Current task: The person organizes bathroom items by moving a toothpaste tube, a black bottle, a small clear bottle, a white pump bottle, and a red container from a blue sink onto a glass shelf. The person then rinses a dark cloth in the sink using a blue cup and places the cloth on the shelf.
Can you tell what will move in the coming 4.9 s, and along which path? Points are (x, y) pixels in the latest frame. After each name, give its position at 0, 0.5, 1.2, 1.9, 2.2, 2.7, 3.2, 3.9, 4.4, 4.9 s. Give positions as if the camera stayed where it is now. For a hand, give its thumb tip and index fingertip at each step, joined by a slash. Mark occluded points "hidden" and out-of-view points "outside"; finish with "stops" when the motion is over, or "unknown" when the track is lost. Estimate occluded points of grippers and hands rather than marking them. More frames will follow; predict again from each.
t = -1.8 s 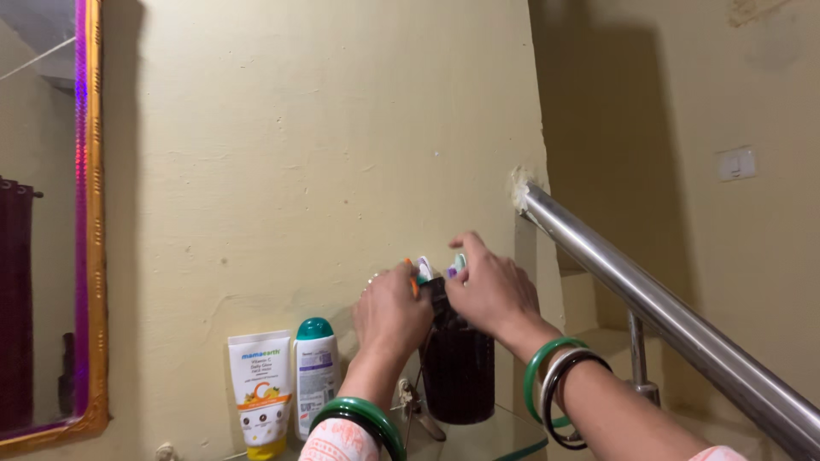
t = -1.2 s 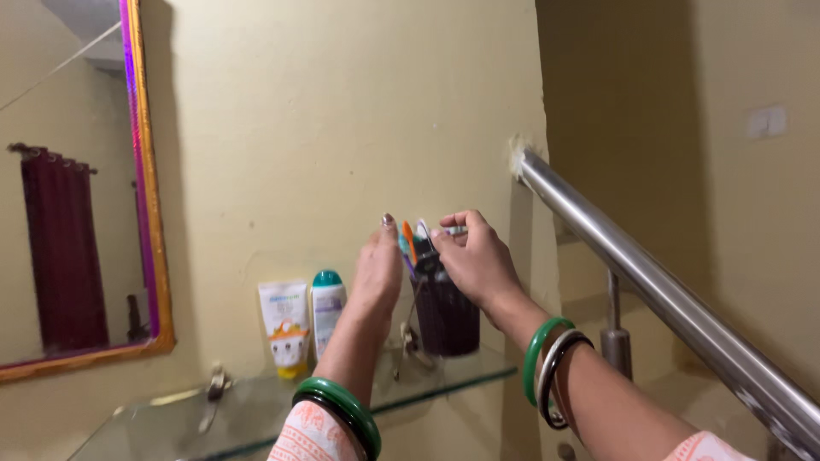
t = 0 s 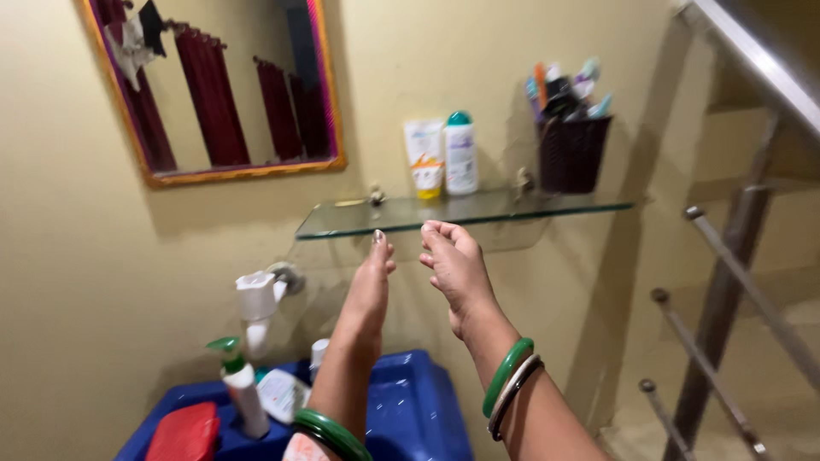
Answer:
small clear mouthwash bottle with white cap: (319, 361) (321, 357) (323, 354) (333, 359) (342, 359) (299, 384) (275, 415) (277, 403) (291, 392) (276, 388)
white plastic tap knob: (256, 295) (256, 295) (256, 295) (256, 295) (256, 295) (256, 295) (252, 292) (264, 299) (274, 295) (274, 295)
left hand: (377, 238)/(389, 248) (325, 316)/(340, 325) (334, 338)/(335, 341) (346, 347)/(332, 347) (355, 349)/(345, 343) (298, 343)/(301, 342) (303, 363)/(300, 364) (317, 377)/(306, 371) (304, 345)/(296, 344) (285, 343)/(278, 341)
right hand: (426, 227)/(423, 229) (367, 307)/(371, 302) (343, 358)/(354, 346) (341, 373)/(348, 350) (352, 355)/(364, 338) (298, 335)/(293, 333) (249, 294)/(272, 275) (276, 307)/(258, 285) (289, 324)/(291, 294) (276, 400)/(278, 377)

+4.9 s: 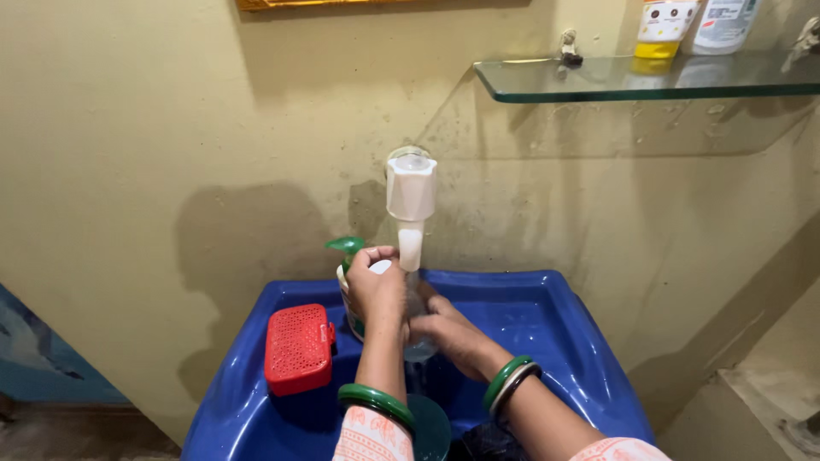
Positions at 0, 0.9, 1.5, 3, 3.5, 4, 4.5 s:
small clear mouthwash bottle with white cap: (410, 318) (415, 305) (405, 314) (400, 326) (392, 332) (512, 300) (552, 353)
white plastic tap knob: (411, 187) (411, 187) (411, 187) (416, 192) (431, 200) stops
left hand: (403, 256)/(392, 252) (422, 279)/(406, 259) (400, 274)/(373, 267) (422, 304)/(405, 275) (410, 308)/(381, 270) (525, 316)/(490, 284) (554, 334)/(479, 301)
right hand: (405, 331)/(395, 299) (406, 355)/(404, 335) (415, 346)/(408, 330) (388, 203)/(435, 169) (432, 265)/(447, 228) (506, 351)/(491, 307) (555, 401)/(534, 338)

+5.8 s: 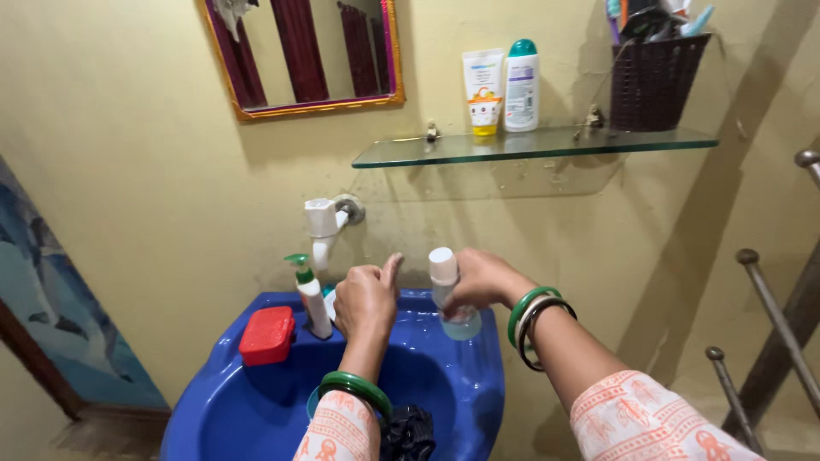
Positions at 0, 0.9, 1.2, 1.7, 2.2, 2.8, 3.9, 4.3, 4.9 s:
small clear mouthwash bottle with white cap: (454, 297) (479, 125) outside (492, 0) (469, 80) (469, 84) (562, 68) (562, 58) (591, 23)
left hand: (400, 259)/(392, 290) (482, 153)/(460, 133) outside (500, 14)/(467, 25) (464, 84)/(445, 86) (475, 77)/(454, 89) (571, 39)/(565, 81) (553, 12)/(540, 38) (542, 5)/(540, 29)
right hand: (448, 315)/(449, 292) (469, 135)/(493, 78) outside outside (471, 83)/(482, 64) (470, 94)/(494, 58) (572, 94)/(569, 91) (565, 56)/(562, 54) (579, 25)/(584, 31)

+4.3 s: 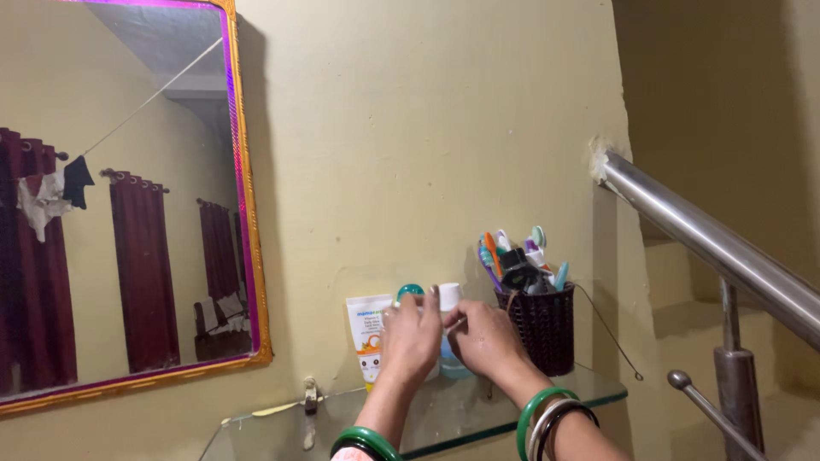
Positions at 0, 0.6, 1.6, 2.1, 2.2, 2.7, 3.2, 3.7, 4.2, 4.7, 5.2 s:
small clear mouthwash bottle with white cap: (452, 333) (465, 316) stops
left hand: (434, 290)/(423, 303) (428, 300)/(426, 309) outside outside outside outside outside outside outside outside outside
right hand: (453, 328)/(449, 323) (467, 317)/(467, 310) outside outside outside outside outside outside outside outside outside

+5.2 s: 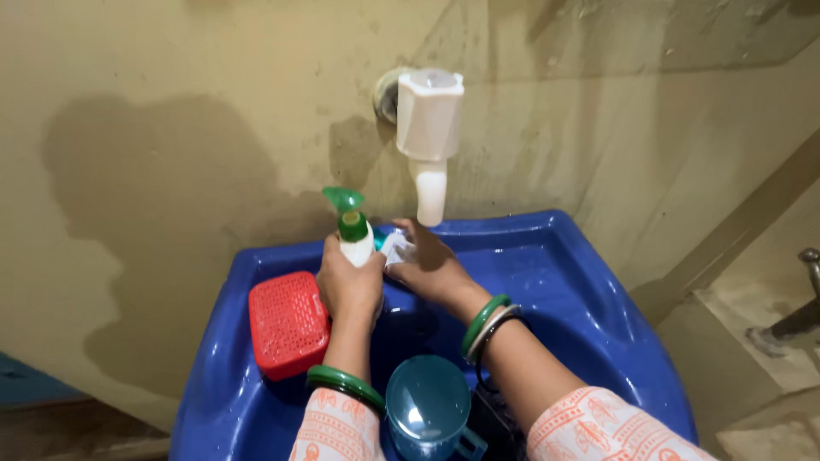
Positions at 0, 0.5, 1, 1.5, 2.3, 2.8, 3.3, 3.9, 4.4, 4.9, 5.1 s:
white pump bottle with green pump: (359, 256) (368, 242) (409, 238) (423, 258) (422, 247) (413, 237) (412, 240) (456, 222) (453, 302) (429, 300) (421, 297)
white plastic tap knob: (429, 115) (429, 115) (429, 115) (450, 134) (454, 122) (454, 122) (454, 122) (454, 122) (454, 122) (454, 122) (452, 131)
flat white bottle with teal cap: (401, 252) (466, 314) stops
left hand: (379, 253)/(346, 235) (383, 225)/(350, 212) (407, 201)/(375, 198) (414, 201)/(398, 215) (423, 209)/(410, 204) (427, 217)/(410, 214) (422, 220)/(401, 214) (443, 225)/(414, 221) (441, 227)/(411, 224) (419, 219)/(396, 234) (419, 212)/(397, 230)
right hand: (389, 269)/(398, 221) (427, 239)/(431, 199) (499, 106)/(465, 102) (444, 147)/(412, 104) (451, 311)/(427, 241) (457, 300)/(431, 229) (458, 294)/(436, 232) (457, 203)/(457, 203) (462, 236)/(463, 220) (438, 226)/(445, 218) (483, 117)/(469, 97)

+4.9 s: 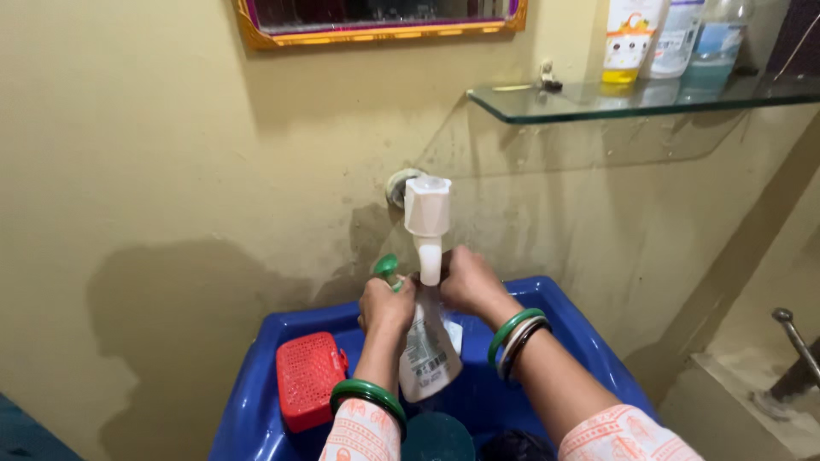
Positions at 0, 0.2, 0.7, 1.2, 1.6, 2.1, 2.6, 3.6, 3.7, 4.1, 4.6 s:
white pump bottle with green pump: (424, 343) (417, 340) (404, 336) (400, 353) (430, 355) (541, 347) (655, 286) (733, 206) (723, 201) (733, 209) outside
left hand: (414, 277)/(397, 289) (414, 271)/(397, 286) (416, 266)/(422, 271) (411, 278)/(420, 281) (448, 279)/(450, 282) (547, 252)/(546, 259) (699, 178)/(625, 179) (780, 237)/(702, 177) (773, 226)/(701, 171) (776, 211)/(694, 180) outside
right hand: (428, 281)/(435, 274) (454, 202)/(444, 189) (409, 216)/(416, 206) (416, 178)/(435, 191) (421, 216)/(450, 179) (558, 354)/(512, 312) (658, 354)/(612, 314) (722, 310)/(701, 294) (716, 315)/(699, 301) (736, 333)/(677, 232) outside

